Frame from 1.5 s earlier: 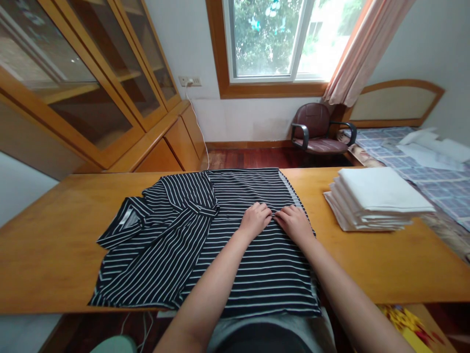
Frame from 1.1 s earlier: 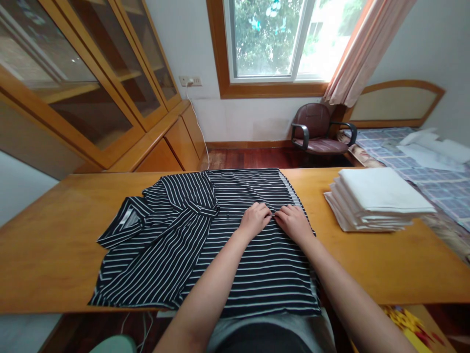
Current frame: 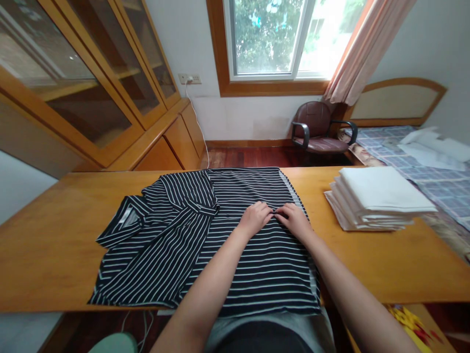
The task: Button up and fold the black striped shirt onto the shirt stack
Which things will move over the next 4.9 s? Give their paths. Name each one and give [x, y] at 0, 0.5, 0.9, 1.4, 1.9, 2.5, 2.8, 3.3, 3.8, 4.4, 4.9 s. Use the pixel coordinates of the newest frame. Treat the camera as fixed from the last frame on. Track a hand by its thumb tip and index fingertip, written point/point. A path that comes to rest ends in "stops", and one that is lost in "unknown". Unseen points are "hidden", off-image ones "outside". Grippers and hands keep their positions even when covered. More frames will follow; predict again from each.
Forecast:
left hand: [273, 215]/[272, 213] [272, 215]/[271, 213] [271, 214]/[269, 216] [269, 219]/[270, 218] [264, 222]/[268, 211] [211, 199]/[211, 193] [200, 205]/[200, 198] [201, 206]/[199, 199] unknown
right hand: [276, 214]/[275, 214] [275, 215]/[274, 215] [276, 216]/[274, 216] [283, 220]/[275, 218] [298, 207]/[295, 206] [287, 209]/[291, 206] [292, 200]/[292, 199] [297, 205]/[297, 199] [302, 204]/[300, 197] [246, 200]/[250, 189] [283, 192]/[289, 183]

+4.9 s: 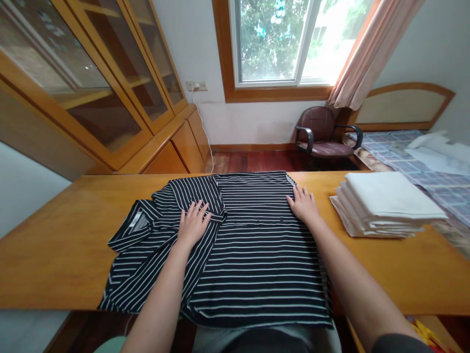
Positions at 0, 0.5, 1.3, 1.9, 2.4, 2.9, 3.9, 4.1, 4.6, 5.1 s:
black striped shirt: [226, 242] [227, 242] [230, 246] [226, 245] [230, 243] [240, 240] [240, 241] [241, 240] [235, 239] [234, 239]
left hand: [210, 214]/[208, 205] [228, 203]/[227, 193] unknown
right hand: [288, 196]/[294, 188] [242, 196]/[245, 186] [279, 185]/[284, 178] [265, 218]/[270, 205] [288, 213]/[290, 201] [296, 208]/[296, 197] [294, 212]/[295, 201] [299, 211]/[300, 201] [281, 224]/[283, 210] [296, 227]/[299, 213]

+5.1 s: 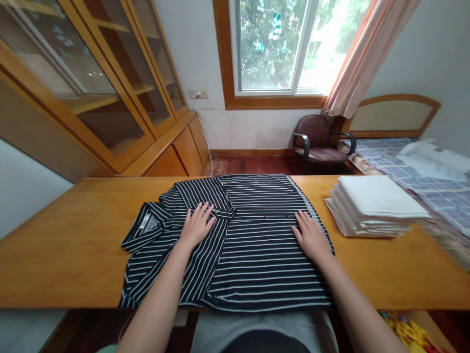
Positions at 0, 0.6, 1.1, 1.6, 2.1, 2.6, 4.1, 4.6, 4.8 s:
black striped shirt: [234, 239] [236, 242] [236, 241] [236, 240] [237, 240] [238, 242] [236, 246] stops
right hand: [293, 227]/[295, 214] [293, 226]/[295, 214] [250, 223]/[253, 210] [291, 217]/[295, 207] unknown

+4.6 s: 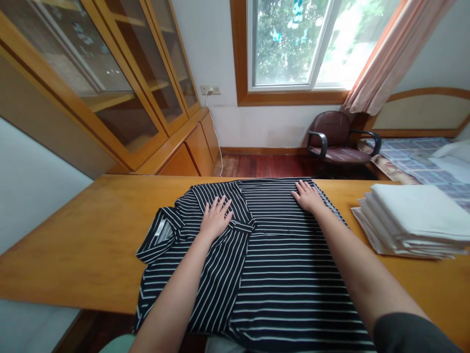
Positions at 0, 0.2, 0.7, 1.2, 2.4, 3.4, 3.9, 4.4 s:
right hand: [292, 191]/[296, 184] [299, 192]/[302, 184] [276, 232]/[276, 216] [315, 226]/[313, 214] [306, 233]/[301, 222] [306, 233]/[299, 224] [300, 234]/[295, 223] [300, 234]/[295, 223]

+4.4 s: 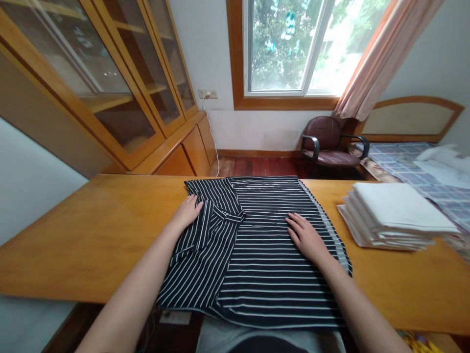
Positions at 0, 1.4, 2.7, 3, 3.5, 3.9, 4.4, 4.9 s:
left hand: [201, 203]/[196, 197] [203, 243]/[211, 228] [243, 224]/[243, 211] unknown
right hand: [289, 229]/[285, 220] [289, 230]/[285, 220] [255, 223]/[256, 210] [282, 223]/[283, 211] [306, 224]/[307, 212] [309, 224]/[310, 212] [294, 220]/[295, 208] [299, 223]/[301, 211]

